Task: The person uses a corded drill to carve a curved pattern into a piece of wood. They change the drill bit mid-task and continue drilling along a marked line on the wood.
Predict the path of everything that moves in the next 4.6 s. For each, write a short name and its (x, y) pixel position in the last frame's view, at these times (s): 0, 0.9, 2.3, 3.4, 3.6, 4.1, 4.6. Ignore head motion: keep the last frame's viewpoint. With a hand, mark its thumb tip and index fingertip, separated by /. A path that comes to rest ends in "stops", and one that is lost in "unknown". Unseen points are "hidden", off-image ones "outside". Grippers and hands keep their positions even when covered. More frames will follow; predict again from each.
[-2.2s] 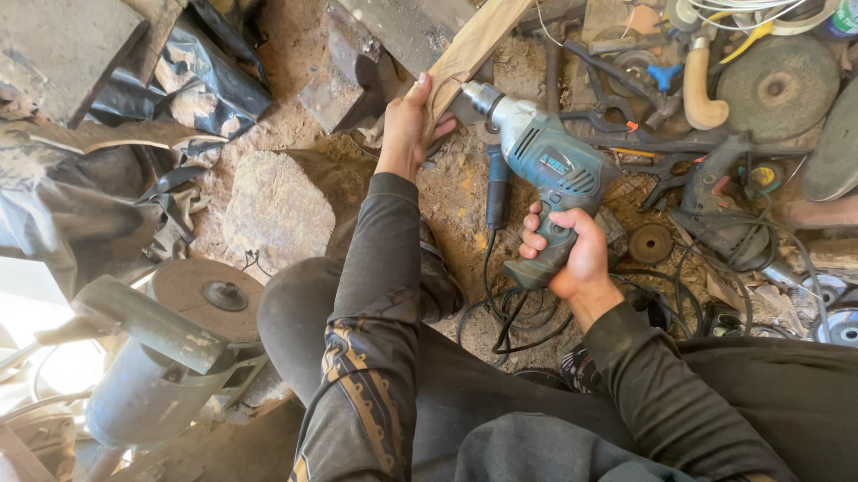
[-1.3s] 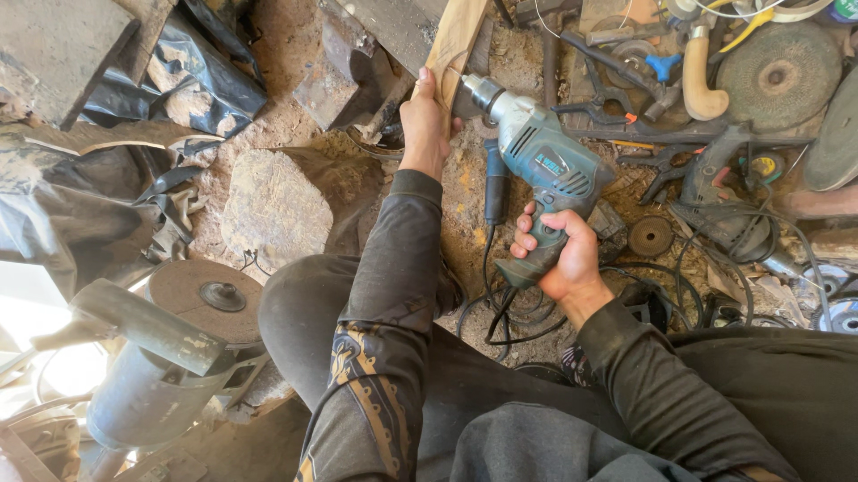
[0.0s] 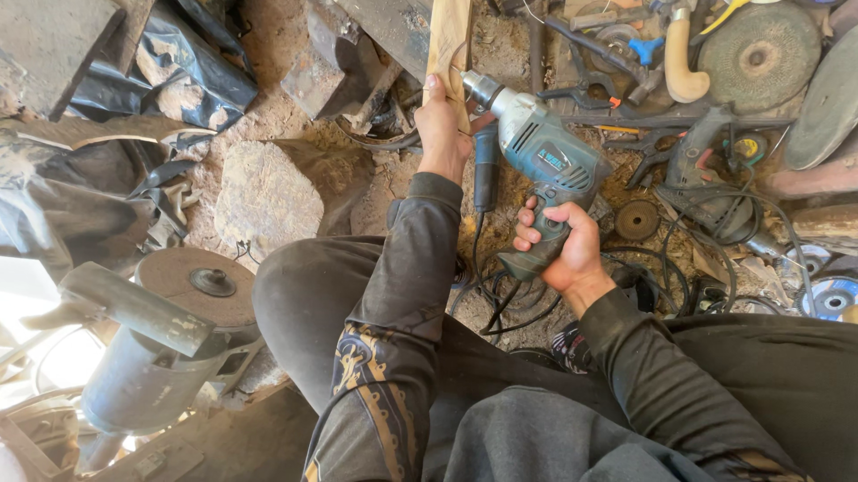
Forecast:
blue and silver corded drill: (546, 154) (563, 134) (552, 136) (553, 132) (556, 136) (558, 135) (567, 128)
long carved light wood piece: (449, 33) (454, 31) (464, 25) (461, 31) (461, 25) (460, 26) (471, 24)
right hand: (553, 212)/(535, 203) (585, 188)/(561, 184) (563, 192)/(543, 187) (566, 191)/(547, 188) (569, 192)/(550, 189) (572, 193)/(551, 189) (584, 186)/(565, 178)

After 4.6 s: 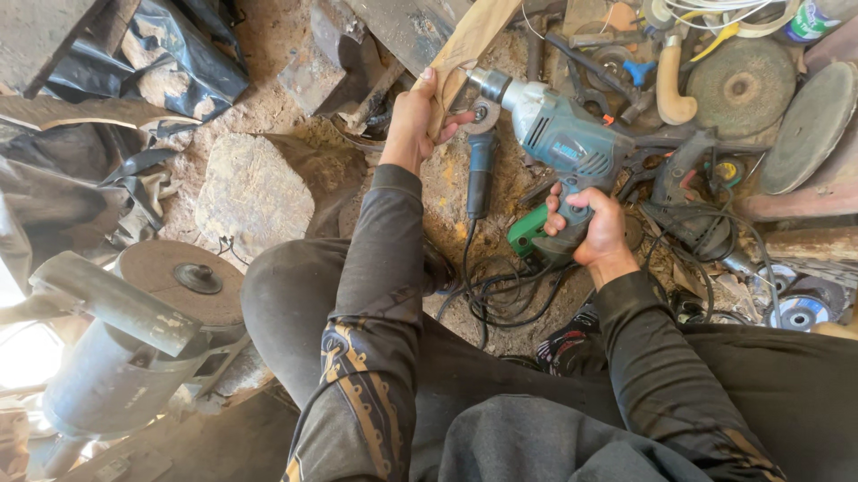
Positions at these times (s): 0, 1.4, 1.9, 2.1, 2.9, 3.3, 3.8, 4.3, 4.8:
blue and silver corded drill: (563, 142) (548, 152) (556, 142) (562, 142) (548, 154) (547, 147) (550, 146) (551, 150) (556, 143)
long carved light wood piece: (475, 33) (464, 30) (469, 33) (475, 26) (469, 19) (474, 20) (483, 19) (480, 22) (486, 17)
right hand: (577, 198)/(559, 190) (553, 209)/(536, 204) (566, 201)/(546, 196) (575, 200)/(555, 193) (552, 213)/(536, 206) (558, 204)/(542, 199) (559, 204)/(542, 201) (561, 206)/(542, 201) (565, 202)/(549, 195)

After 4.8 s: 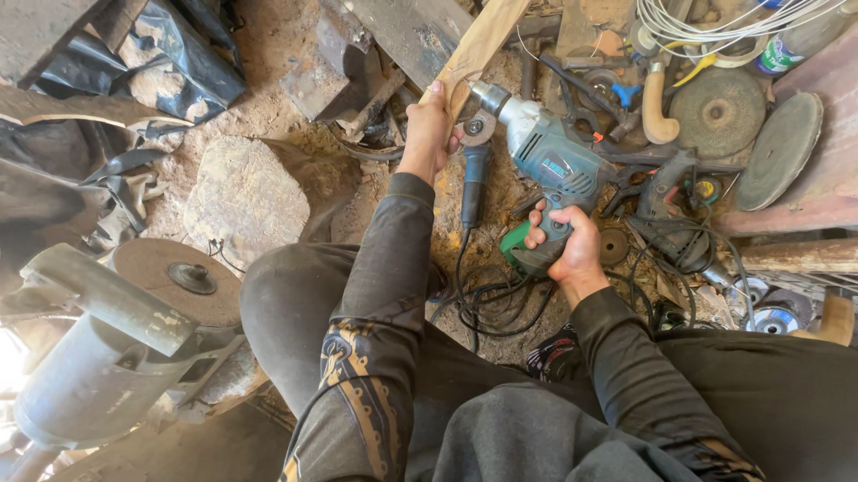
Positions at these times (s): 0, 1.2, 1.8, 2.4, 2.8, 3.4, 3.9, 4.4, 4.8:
blue and silver corded drill: (550, 157) (604, 155) (674, 110) (626, 126) (628, 129) (626, 139) (571, 169) (566, 165) (563, 167)
long carved light wood piece: (485, 36) (489, 26) (449, 15) (434, 33) (431, 23) (364, 98) (373, 98) (379, 109) (379, 113)
left hand: (438, 78)/(452, 102) (434, 81)/(423, 106) (430, 115)/(409, 113) (458, 128)/(458, 146) (462, 65)/(389, 36) (410, 67)/(419, 68) (419, 76)/(413, 78) (425, 84)/(416, 82) (425, 89)/(417, 87)
right hand: (558, 213)/(542, 206) (609, 215)/(587, 208) (663, 189)/(629, 175) (618, 207)/(590, 188) (620, 210)/(594, 189) (618, 221)/(591, 200) (574, 231)/(553, 220) stops

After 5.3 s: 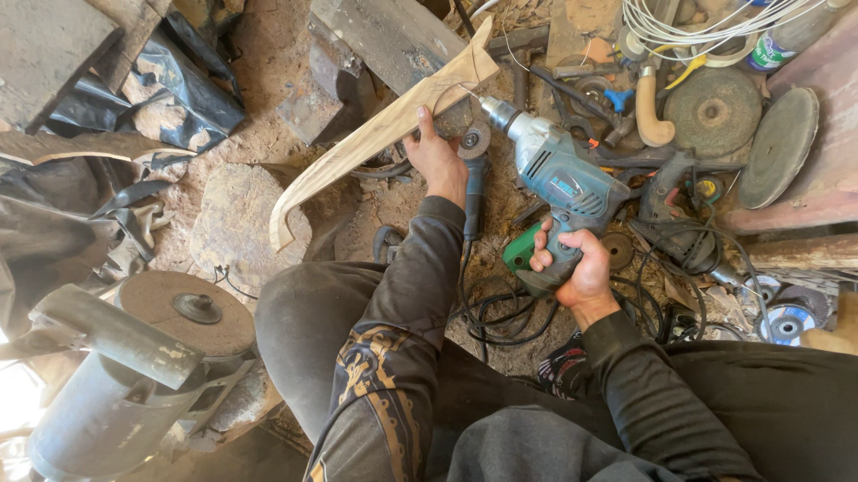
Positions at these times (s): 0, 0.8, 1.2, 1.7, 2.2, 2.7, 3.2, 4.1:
blue and silver corded drill: (563, 175) (560, 174) (549, 169) (552, 160) (555, 154) (544, 153) (539, 152) (551, 147)
long carved light wood piece: (378, 131) (378, 133) (379, 132) (379, 132) (408, 116) (422, 105) (424, 111) (433, 113)
left hand: (421, 107)/(413, 104) (421, 105)/(419, 103) (421, 104)/(422, 103) (423, 103)/(431, 112) (422, 79)/(391, 110) (420, 85)/(394, 119) (425, 87)/(398, 123) (431, 91)/(412, 128)
right hand: (568, 237)/(547, 226) (563, 233)/(544, 222) (551, 230)/(537, 218) (560, 217)/(543, 210) (562, 211)/(545, 205) (547, 211)/(532, 206) (541, 208)/(527, 203) (556, 203)/(538, 197)

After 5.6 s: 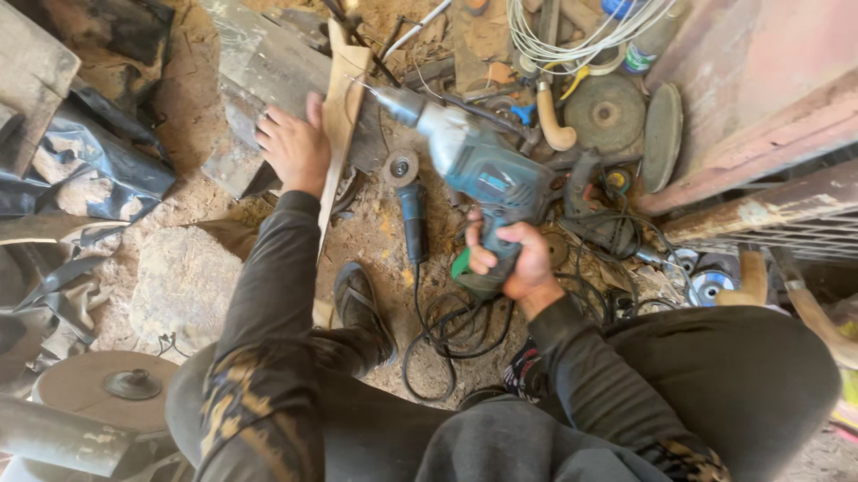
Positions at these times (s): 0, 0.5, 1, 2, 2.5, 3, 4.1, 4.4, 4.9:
blue and silver corded drill: (485, 170) (362, 222) (379, 282) (382, 315) (388, 309) (391, 311) (396, 311) (398, 310) (400, 316)
long carved light wood piece: (337, 150) (278, 142) stops
round grinding wheel with center hole: (603, 112) (603, 112) (603, 112) (603, 112) (603, 112) (603, 112) (609, 94) (597, 93) (597, 93)
black spring clamp with orange tip: (546, 194) (546, 194) (546, 194) (527, 237) (534, 231) stops
left hand: (313, 86)/(270, 100) (277, 154)/(330, 170) (339, 195)/(347, 210) (369, 243)/(377, 248) (373, 237)/(381, 251) (380, 242)/(389, 254) (388, 245)/(394, 252) (396, 250)/(400, 257) (401, 255)/(405, 261)
right hand: (507, 230)/(474, 218) (410, 303)/(392, 278) (447, 334)/(422, 281) (542, 231)/(535, 216) (580, 224)/(590, 223) (563, 138)/(549, 145) (620, 129)/(611, 127) (585, 185)/(587, 177) (553, 206)/(559, 181)

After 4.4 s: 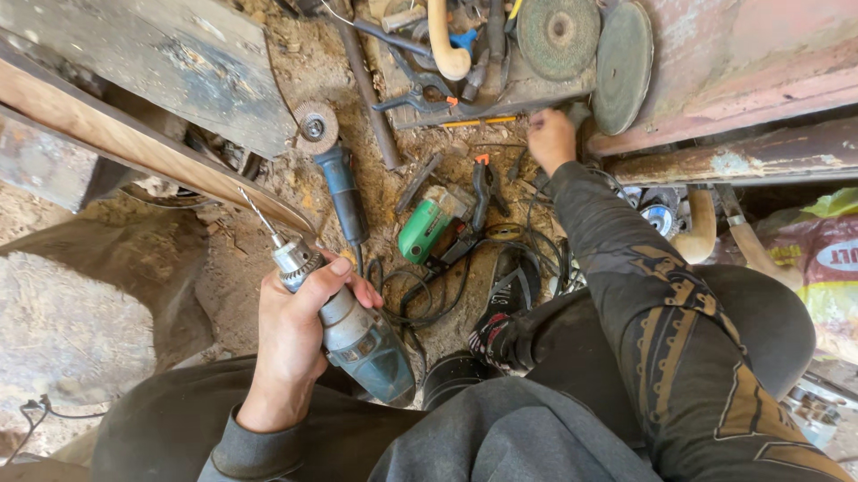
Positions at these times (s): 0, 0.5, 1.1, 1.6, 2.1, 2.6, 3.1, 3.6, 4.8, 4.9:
blue and silver corded drill: (359, 341) (363, 349) (365, 342) (369, 340) (366, 333) (370, 337) (367, 330) (367, 327) (463, 410) (479, 431)
yellow pencil: (480, 122) (480, 122) (529, 48) outside outside stops
blade with curved wooden handle: (441, 40) (441, 40) (441, 40) (441, 40) outside outside stops
metal chuck key: hidden hidden hidden hidden hidden hidden hidden hidden (485, 302) (512, 318)
left hand: (340, 265)/(346, 271) (348, 270)/(353, 273) (352, 258)/(358, 268) (363, 255)/(369, 273) (368, 256)/(373, 278) (372, 258)/(372, 271) (376, 261)/(373, 275) (379, 261)/(372, 272) (444, 304)/(466, 306) (476, 335)/(494, 324)
right hand: (528, 122)/(529, 112) (495, 149)/(499, 119) (557, 73)/(563, 87) (460, 26)/(493, 33) (523, 29)/(535, 5) (481, 26)/(482, 20) (483, 7)/outside (466, 9)/outside (478, 322)/(482, 308) (498, 342)/(503, 334)

